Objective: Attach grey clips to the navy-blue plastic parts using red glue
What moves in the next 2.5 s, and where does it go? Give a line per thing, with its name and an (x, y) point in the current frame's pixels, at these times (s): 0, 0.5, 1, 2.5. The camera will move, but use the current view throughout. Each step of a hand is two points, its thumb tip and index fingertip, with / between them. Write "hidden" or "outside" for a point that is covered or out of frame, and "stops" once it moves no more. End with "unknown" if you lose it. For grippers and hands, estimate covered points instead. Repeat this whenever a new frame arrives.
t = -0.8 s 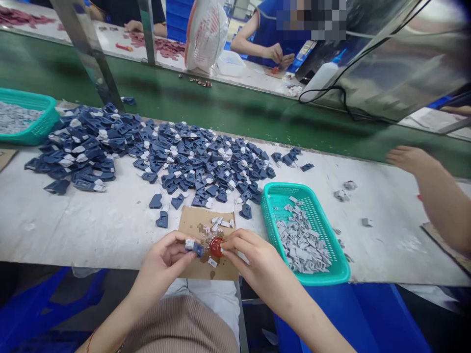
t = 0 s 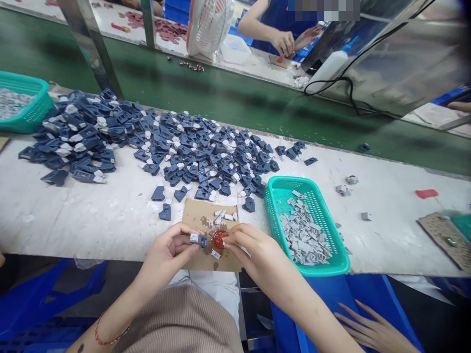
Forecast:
navy-blue plastic part with white tip: (199, 239) (214, 243) (209, 249) (225, 232)
small grey clip: (224, 242) (229, 246) (217, 255) hidden
left hand: (200, 243)/(198, 237) (216, 252)/(208, 243) (216, 256)/(209, 249) (243, 235)/(233, 225)
right hand: (230, 241)/(225, 247) (228, 247)/(226, 241) (218, 256)/(217, 255) (277, 222)/(243, 221)

